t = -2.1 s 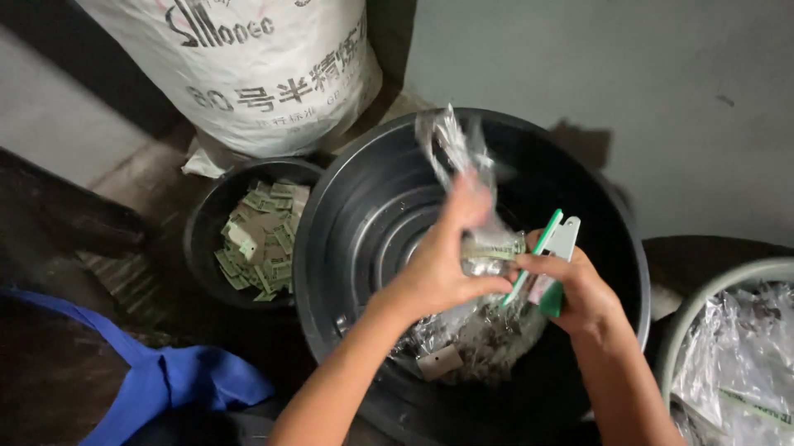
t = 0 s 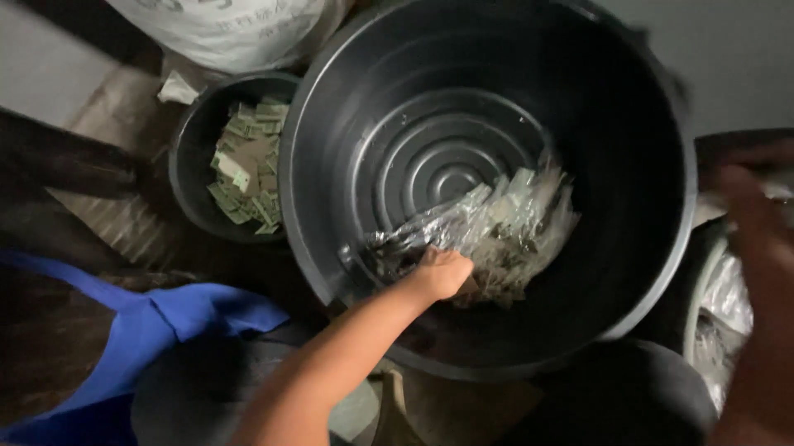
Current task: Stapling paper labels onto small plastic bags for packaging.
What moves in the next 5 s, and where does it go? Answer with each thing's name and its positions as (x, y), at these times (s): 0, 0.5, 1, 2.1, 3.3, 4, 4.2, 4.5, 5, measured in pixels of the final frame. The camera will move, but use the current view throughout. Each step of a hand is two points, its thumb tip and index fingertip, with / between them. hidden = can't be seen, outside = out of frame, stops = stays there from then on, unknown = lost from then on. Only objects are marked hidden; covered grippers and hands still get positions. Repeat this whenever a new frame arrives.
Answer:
green and white stapler: hidden (639, 157) (727, 139) (628, 163) (665, 140) (650, 143) (765, 131) outside (646, 149)
green paper label: hidden (554, 160) (629, 116) (543, 165) (531, 185) (553, 135) (622, 112) (687, 103) (557, 146)
small clear plastic bag: hidden hidden (457, 200) (501, 219) (519, 228) (520, 198) (595, 160) (626, 133) (567, 186)
small clear plastic bag: hidden hidden hidden hidden hidden hidden hidden (472, 174) (546, 59)
left hand: (457, 282)/(457, 280) (549, 150)/(564, 153) (453, 185)/(450, 187) (558, 172)/(553, 160) (545, 195)/(532, 179) (561, 156)/(542, 125) (543, 191)/(544, 169) (474, 166)/(481, 167) (495, 111)/(514, 79)
right hand: (732, 162)/(737, 155) (573, 156)/(607, 146) (658, 134)/(688, 128) (551, 164)/(582, 149) (682, 104)/(648, 122) (585, 149)/(615, 130) (663, 129)/(701, 108) (724, 125)/(746, 122) (591, 155)/(627, 144)

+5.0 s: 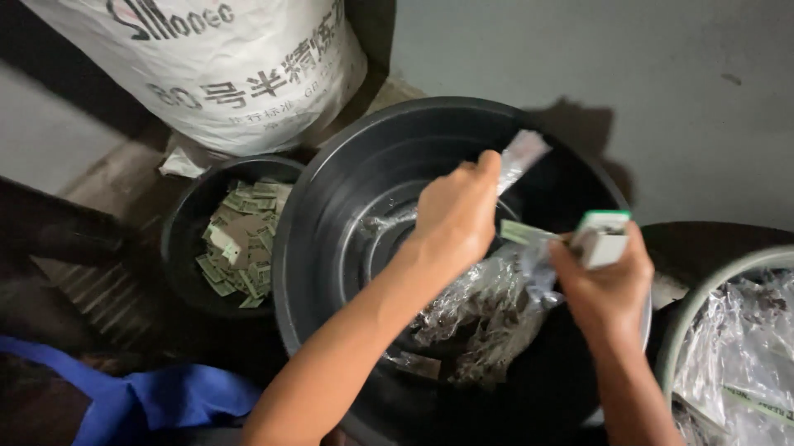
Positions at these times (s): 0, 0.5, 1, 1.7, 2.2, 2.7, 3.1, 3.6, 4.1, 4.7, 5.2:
green and white stapler: (600, 240) (624, 249) (612, 240) (615, 223) (713, 231) (676, 234) (579, 237) (618, 250) (608, 250) (596, 227) (581, 227)
green paper label: (526, 234) (530, 239) (528, 240) (522, 255) (624, 196) (591, 207) (531, 231) (531, 236) (533, 241) (521, 267) (511, 267)
small clear plastic bag: (537, 270) (523, 282) hidden hidden hidden hidden hidden hidden hidden hidden hidden
small clear plastic bag: (511, 165) (517, 256) (486, 315) (490, 315) (559, 229) (541, 246) (515, 275) hidden hidden hidden hidden
small clear plastic bag: hidden hidden hidden hidden hidden (454, 255) (513, 185) (524, 255) (501, 297) (520, 298) (502, 303)
left hand: (470, 204)/(486, 179) (536, 258)/(536, 206) (499, 254)/(501, 257) (495, 258)/(501, 248) (508, 215)/(508, 217) (456, 235)/(448, 230) (518, 215)/(503, 211) (548, 252)/(556, 195) (531, 250)/(541, 241) (531, 275)/(527, 251) (513, 270)/(505, 267)
right hand: (555, 243)/(584, 235) (560, 250)/(581, 246) (555, 243)/(568, 235) (589, 199)/(593, 209) (644, 217)/(675, 204) (615, 227)/(643, 219) (533, 247)/(560, 234) (545, 250)/(579, 236) (538, 255)/(575, 244) (581, 198)/(579, 225) (565, 205)/(563, 230)

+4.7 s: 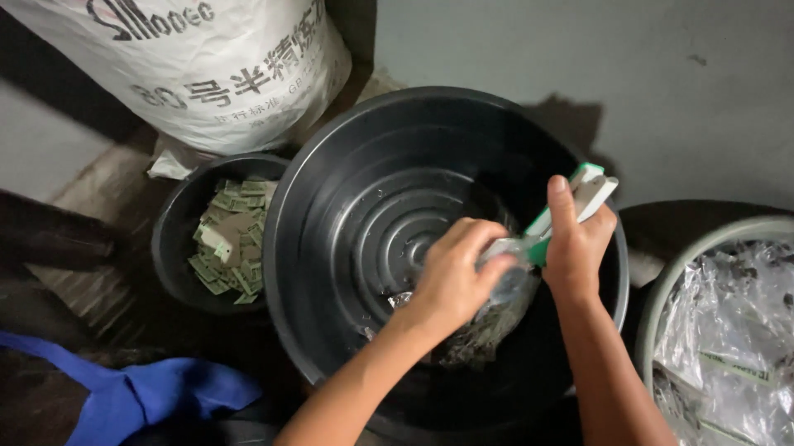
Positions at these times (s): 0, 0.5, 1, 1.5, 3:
green and white stapler: (573, 208) (559, 209) (581, 207) (547, 209) (538, 226)
green paper label: (502, 249) (493, 250) (479, 238) (496, 248) (491, 232)
small clear plastic bag: (502, 279) (485, 284) (471, 281) (485, 301) (482, 210)
left hand: (512, 256)/(508, 233) (495, 252)/(487, 250) (472, 244)/(464, 237) (488, 258)/(481, 247) (479, 249)/(481, 165)
right hand: (558, 181)/(557, 207) (543, 189)/(542, 213) (577, 181)/(570, 200) (530, 189)/(535, 201) (501, 237)/(512, 223)

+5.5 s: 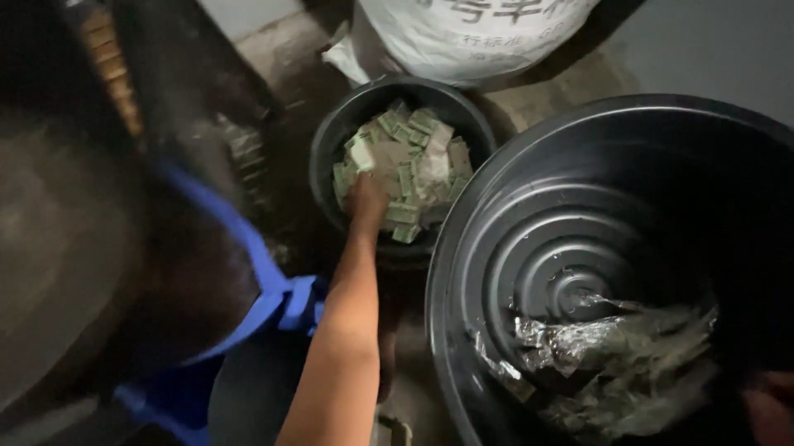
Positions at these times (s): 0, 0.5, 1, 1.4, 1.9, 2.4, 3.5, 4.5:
green paper label: (361, 155) (496, 63) outside outside outside outside outside outside
small clear plastic bag: hidden hidden hidden hidden (646, 292) outside outside outside
left hand: (376, 189)/(370, 183) (479, 115)/(477, 96) outside outside (639, 289)/(646, 285) outside outside outside

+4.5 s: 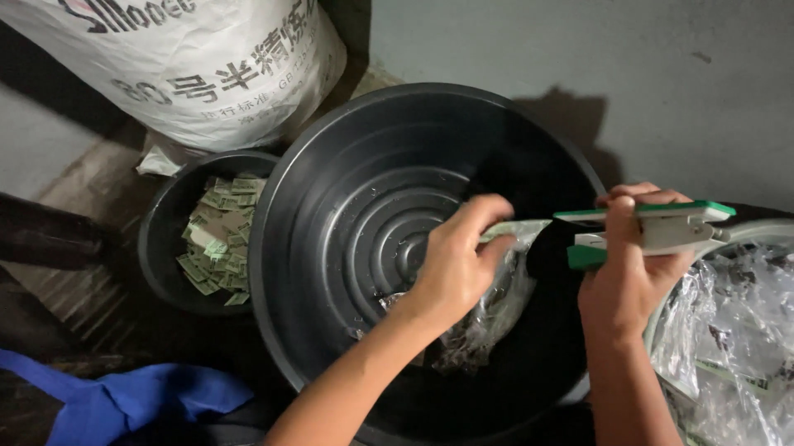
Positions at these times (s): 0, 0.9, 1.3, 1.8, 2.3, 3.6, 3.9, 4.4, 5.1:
green and white stapler: (651, 230) (651, 207) (628, 206) (589, 213) (613, 227) (616, 213) (647, 212) (638, 215) (584, 223)
green paper label: (514, 230) (566, 183) (544, 197) (510, 210) (525, 228) (486, 208) (565, 196) (556, 199) (503, 212)
small clear plastic bag: (506, 273) (537, 210) (512, 227) hidden hidden hidden hidden hidden hidden
small clear plastic bag: hidden (461, 223) (437, 215) (497, 206) (491, 260) (462, 259) (521, 247) (524, 236) hidden
small clear plastic bag: hidden hidden hidden hidden hidden hidden hidden (437, 247) (504, 224)
left hand: (514, 239)/(508, 218) (476, 218)/(454, 216) (433, 215)/(429, 214) (494, 262)/(472, 250) (507, 253)/(517, 231) (473, 215)/(484, 203) (493, 214)/(497, 213) (436, 223)/(432, 223) (511, 263)/(501, 236)
right hand: (611, 200)/(623, 204) (597, 201)/(621, 191) (572, 211)/(603, 197) (538, 220)/(558, 208) (550, 236)/(570, 220) (560, 218)/(570, 200) (595, 213)/(614, 200) (586, 211)/(609, 202) (528, 221)/(552, 216)

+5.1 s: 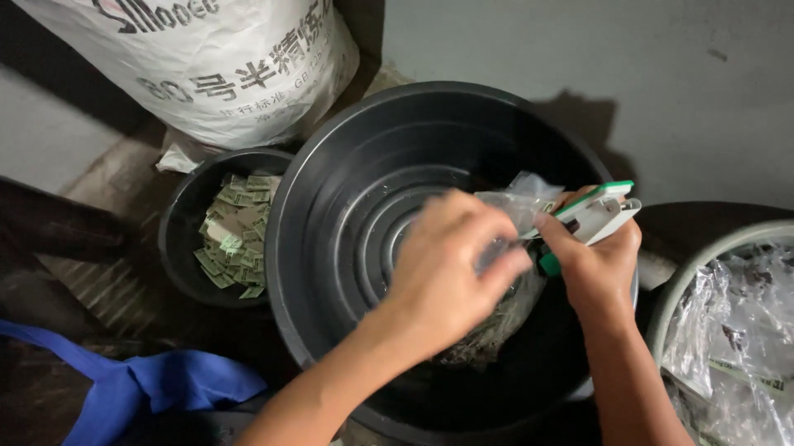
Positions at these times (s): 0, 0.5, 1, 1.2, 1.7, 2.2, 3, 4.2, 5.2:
green and white stapler: (592, 217) (595, 221) (585, 204) (568, 205) (552, 209) (548, 208) (546, 210) (515, 221) (546, 225)
green paper label: (511, 207) (513, 213) (522, 238) (513, 245) (497, 250) (497, 244) (505, 250) (483, 254) (476, 193)
small clear plastic bag: (511, 217) (498, 248) (506, 267) (511, 277) (491, 293) (493, 285) (496, 292) (466, 301) (459, 252)
left hand: (517, 253)/(508, 227) (520, 243)/(530, 219) (512, 241)/(519, 226) (520, 252)/(515, 230) (506, 258)/(497, 248) (498, 252)/(491, 243) (506, 258)/(495, 253) (481, 258)/(482, 255) (459, 206)/(440, 200)
right hand: (536, 215)/(559, 210) (535, 222)/(563, 213) (572, 182)/(569, 197) (561, 175)/(556, 202) (539, 179)/(541, 211) (537, 180)/(537, 207) (541, 182)/(540, 209) (483, 217)/(512, 216) (511, 223)/(527, 220)

